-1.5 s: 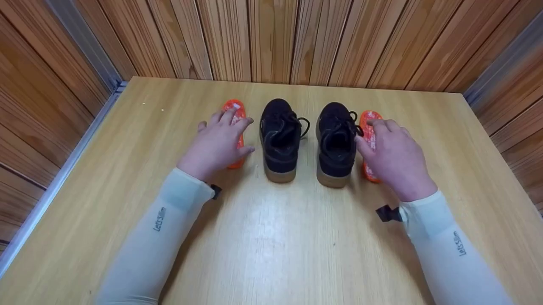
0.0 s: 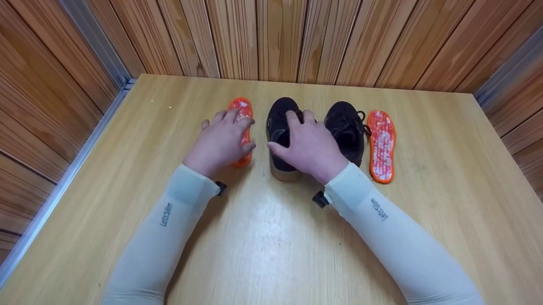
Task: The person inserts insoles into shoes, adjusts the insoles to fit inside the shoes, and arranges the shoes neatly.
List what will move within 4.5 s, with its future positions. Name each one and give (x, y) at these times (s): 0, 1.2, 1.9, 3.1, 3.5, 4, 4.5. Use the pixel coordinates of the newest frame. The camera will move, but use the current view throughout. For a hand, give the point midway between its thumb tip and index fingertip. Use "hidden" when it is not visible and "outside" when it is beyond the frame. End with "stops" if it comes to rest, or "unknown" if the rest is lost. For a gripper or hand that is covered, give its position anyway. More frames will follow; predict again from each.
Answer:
left hand: (259, 134) (258, 136) (260, 137) (260, 139) (259, 139) (259, 137) (263, 144)
right hand: (284, 127) (283, 139) (278, 142) (287, 145) (288, 147) (289, 153) (291, 156)

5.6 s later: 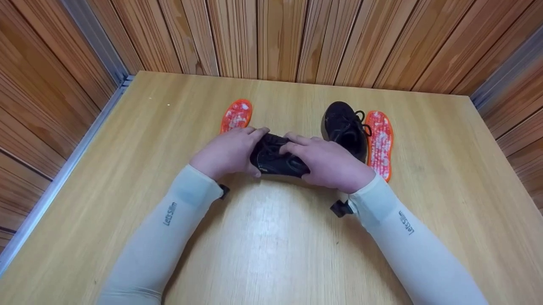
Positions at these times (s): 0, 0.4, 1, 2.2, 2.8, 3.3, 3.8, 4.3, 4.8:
black lace-up shoe: (280, 156) (281, 157) (282, 158) (282, 157) (283, 158) (283, 158) (283, 158) (286, 163) (290, 166)
black lace-up shoe: (344, 138) (344, 138) (344, 143) (344, 132) (344, 127) stops
left hand: (269, 154) (269, 155) (269, 155) (268, 154) (269, 155) (268, 154) (269, 157) (271, 163) (275, 165)
right hand: (296, 167) (314, 156) (348, 167) (346, 152) (348, 145) (348, 142) (356, 135) (364, 139) (366, 153)

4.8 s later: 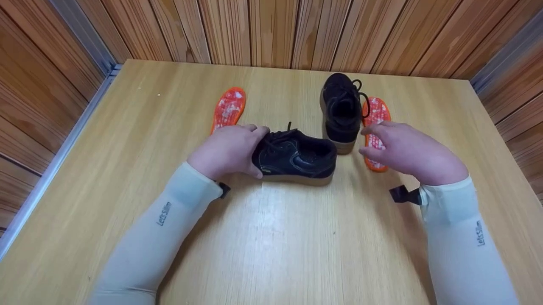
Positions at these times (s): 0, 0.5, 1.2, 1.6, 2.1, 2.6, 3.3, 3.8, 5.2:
black lace-up shoe: (285, 156) (291, 160) (299, 166) stops
left hand: (269, 156) (274, 162) (280, 169) (283, 172) (283, 173) (284, 174) (292, 161) (270, 142) (240, 133)
right hand: (363, 142) (363, 146) (365, 149) (367, 149) (367, 152) (366, 152) (365, 151) (364, 152) (361, 155)

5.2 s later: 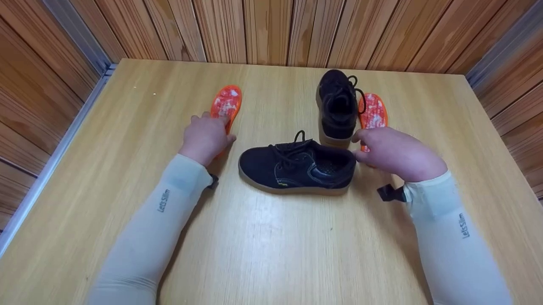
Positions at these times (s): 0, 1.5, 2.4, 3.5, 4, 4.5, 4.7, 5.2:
orange patterned insole: (221, 119) (228, 116) (243, 110) (279, 100) (304, 109) (320, 113) (330, 115) (338, 111)
left hand: (236, 131) (234, 131) (248, 123) (274, 114) (293, 124) (305, 132) (306, 140) (308, 149)
right hand: (357, 151) (356, 151) (351, 139) (323, 136) (321, 119) (330, 113) (331, 112) (340, 110)

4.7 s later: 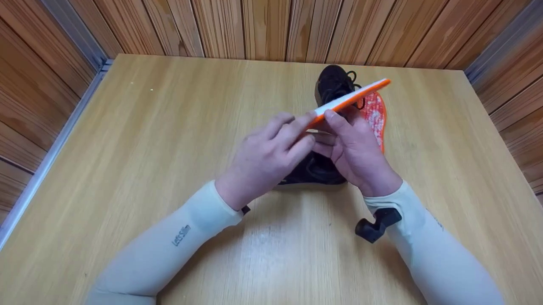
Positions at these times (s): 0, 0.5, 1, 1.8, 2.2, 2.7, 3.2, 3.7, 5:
orange patterned insole: (329, 109) (337, 105) (366, 88) (358, 89) (349, 104) (346, 117) (343, 132) (344, 137) (341, 136)
left hand: (305, 135) (307, 144) (316, 143) (304, 143) (306, 147) (306, 152) (320, 161) (320, 165) (311, 148)
right hand: (330, 107) (339, 105) (361, 88) (357, 93) (349, 103) (343, 116) (343, 136) (345, 142) (342, 143)

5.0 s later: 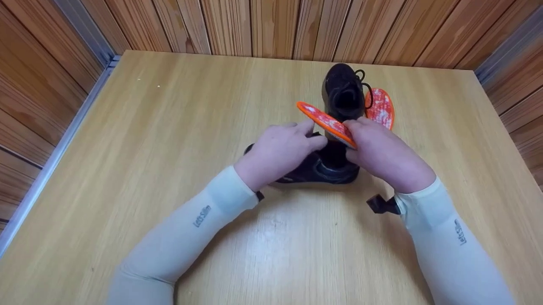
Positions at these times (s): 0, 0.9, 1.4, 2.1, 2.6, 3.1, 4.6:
orange patterned insole: (349, 135) (348, 137) (347, 136) (362, 130) (385, 137) (391, 142) (374, 147)
left hand: (318, 146) (309, 148) (297, 156) (306, 159) stops
right hand: (349, 143) (348, 144) (348, 143) (351, 136) (377, 141) (371, 152) (367, 156)

